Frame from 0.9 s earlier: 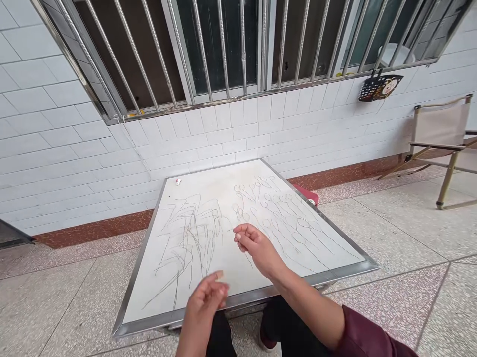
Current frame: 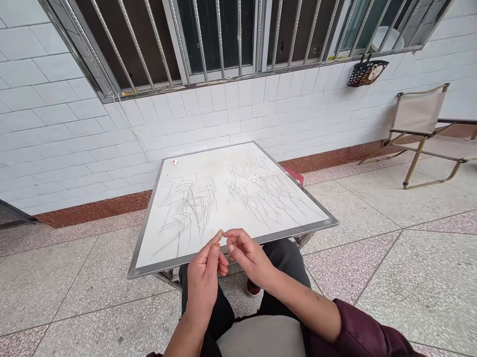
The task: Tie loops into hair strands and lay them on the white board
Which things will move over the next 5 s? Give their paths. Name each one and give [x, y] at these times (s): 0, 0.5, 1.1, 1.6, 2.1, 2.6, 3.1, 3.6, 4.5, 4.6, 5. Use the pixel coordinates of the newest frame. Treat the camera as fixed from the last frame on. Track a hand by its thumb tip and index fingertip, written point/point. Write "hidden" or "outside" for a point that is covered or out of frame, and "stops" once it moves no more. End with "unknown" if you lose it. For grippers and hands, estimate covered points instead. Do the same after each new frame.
thin hair strand: [225, 244] [236, 270] [230, 257] [232, 245] [232, 252] [233, 258] [231, 253] [227, 256] [222, 260] stops
left hand: [218, 243]/[222, 233] [223, 252]/[226, 233] [224, 263]/[226, 238] [207, 256]/[208, 237] [223, 265]/[221, 236] [228, 278]/[227, 243] [221, 259]/[217, 234] [223, 266]/[218, 238] [218, 263]/[213, 240] [219, 263]/[213, 239] [223, 258]/[215, 235]
right hand: [229, 247]/[223, 238] [231, 240]/[226, 242] [232, 250]/[227, 258] [236, 235]/[231, 241] [237, 243]/[230, 251] [235, 249]/[229, 257] [233, 243]/[228, 250] [230, 250]/[225, 257] [222, 259]/[219, 262] [221, 259]/[219, 259] [224, 254]/[220, 256]

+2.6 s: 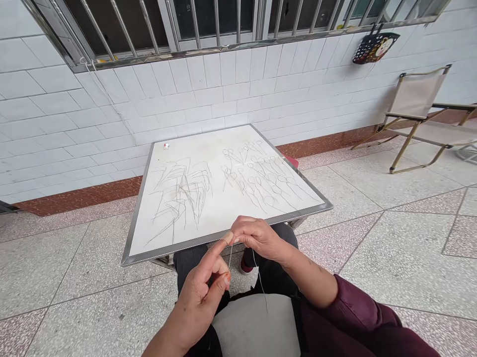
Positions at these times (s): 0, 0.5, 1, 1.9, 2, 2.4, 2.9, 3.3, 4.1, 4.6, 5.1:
thin hair strand: [232, 248] [229, 242] [225, 246] [220, 251] [220, 249] [219, 247] [222, 246] [229, 251] [230, 236] [232, 233] [231, 227]
left hand: [227, 270]/[225, 233] [219, 250]/[213, 222] [221, 257]/[214, 227] [216, 255]/[209, 229] [217, 255]/[209, 228] [221, 249]/[211, 224] [224, 242]/[215, 219] [229, 248]/[225, 220] [228, 235]/[221, 214] [232, 231]/[229, 212] [234, 224]/[223, 207]
right hand: [235, 239]/[228, 246] [232, 233]/[226, 239] [228, 240]/[223, 247] [220, 250]/[216, 252] [218, 250]/[216, 248] [222, 244]/[217, 246] [225, 244]/[219, 246] [234, 247]/[230, 252] [237, 234]/[232, 237] [238, 231]/[237, 234] [236, 227]/[232, 229]

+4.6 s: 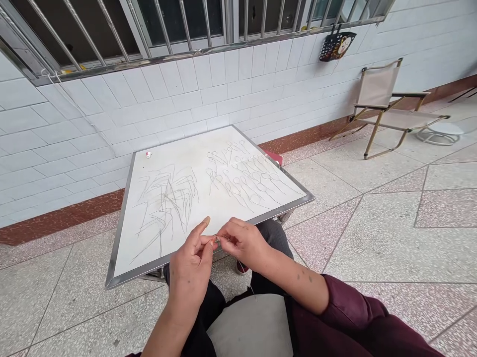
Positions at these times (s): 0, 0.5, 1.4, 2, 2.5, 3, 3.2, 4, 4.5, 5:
thin hair strand: [215, 241] [214, 235] [210, 237] [207, 241] [206, 243] [204, 243] [203, 244] [202, 246] [201, 250] [209, 242]
left hand: [213, 240]/[209, 220] [215, 232]/[205, 215] [208, 231]/[196, 217] [206, 231]/[197, 219] [208, 231]/[197, 216] [204, 229]/[193, 217] [201, 229]/[189, 216] [195, 230]/[186, 217] [179, 231]/[169, 218] [182, 228]/[173, 217]
right hand: [221, 238]/[220, 242] [219, 234]/[215, 237] [215, 240]/[212, 242] [210, 248]/[209, 247] [208, 250]/[205, 245] [209, 249]/[207, 251] [209, 250]/[207, 253] [208, 252]/[202, 248] [214, 261]/[216, 262] [235, 243]/[230, 243]

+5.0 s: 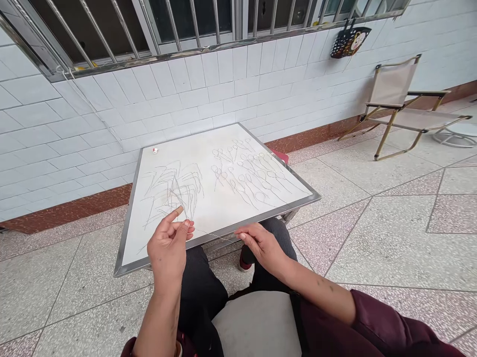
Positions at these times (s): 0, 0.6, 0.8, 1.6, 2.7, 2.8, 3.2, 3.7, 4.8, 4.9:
thin hair strand: [215, 234] [210, 233] [209, 234] [212, 238] [208, 241] stops
left hand: [189, 219]/[180, 209] [208, 225]/[196, 212] [205, 227]/[195, 212] [207, 234]/[203, 222] [203, 234]/[196, 220] [204, 234]/[195, 220] [205, 236]/[196, 221] [206, 235]/[194, 220] [208, 238]/[190, 221] [208, 239]/[189, 221]
right hand: [240, 237]/[235, 237] [217, 238]/[213, 235] [216, 240]/[211, 238] [214, 243]/[213, 247] [214, 247]/[209, 250] [214, 248]/[208, 248] [214, 250]/[208, 248] [214, 248]/[208, 250] [217, 246]/[212, 247] [217, 248]/[213, 249]

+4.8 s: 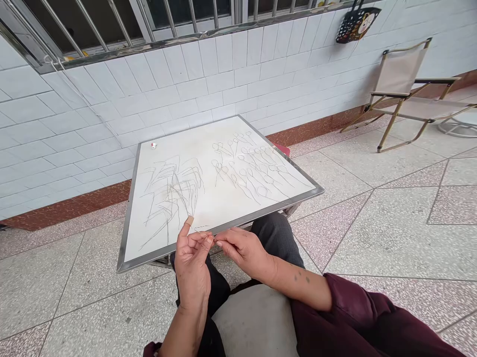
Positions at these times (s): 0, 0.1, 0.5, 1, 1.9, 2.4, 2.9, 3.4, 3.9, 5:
left hand: [209, 235]/[190, 217] [210, 236]/[190, 217] [212, 236]/[189, 215] [212, 236]/[189, 216] [211, 236]/[189, 219] [207, 235]/[193, 219] [206, 236]/[197, 223] [208, 238]/[201, 227] [210, 238]/[203, 228] [204, 239]/[198, 231]
right hand: [219, 243]/[214, 244] [219, 245]/[215, 246] [222, 244]/[217, 245] [218, 245]/[217, 249] [220, 246]/[216, 250] [221, 244]/[216, 248] [219, 247]/[214, 247] [219, 246]/[218, 251] stops

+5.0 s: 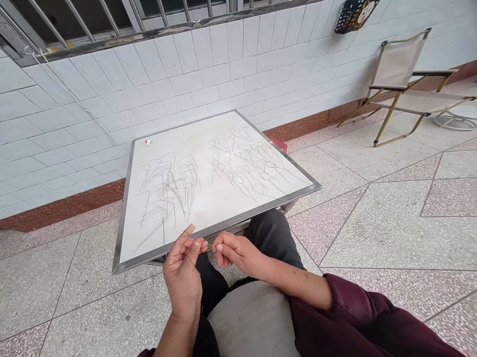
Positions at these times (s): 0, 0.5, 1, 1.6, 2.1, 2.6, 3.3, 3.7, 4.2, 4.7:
thin hair strand: [209, 245] [204, 244] [211, 246] [212, 250] [199, 238] [217, 232] [217, 255] [235, 244] [263, 229] [241, 233]
left hand: [198, 240]/[192, 232] [179, 238]/[173, 233] [200, 239]/[193, 226] [202, 243]/[199, 233] [223, 246]/[227, 246] [201, 243]/[191, 221] [204, 256]/[201, 233] [221, 253]/[213, 229] [199, 234]/[186, 213] [207, 227]/[203, 209]
right hand: [217, 245]/[215, 254] [224, 247]/[223, 255] [215, 249]/[214, 255] [221, 249]/[215, 258] [200, 238]/[197, 238] [214, 222]/[208, 223] [229, 242]/[218, 253] [234, 239]/[228, 242] [251, 215]/[246, 220] [226, 228]/[222, 214]

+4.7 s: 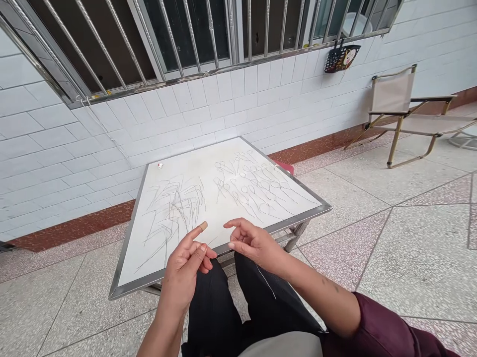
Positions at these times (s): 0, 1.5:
thin hair strand: [242, 251] [215, 242]
left hand: [207, 241]/[205, 224] [216, 236]/[212, 220]
right hand: [227, 244]/[224, 230] [223, 254]/[217, 249]

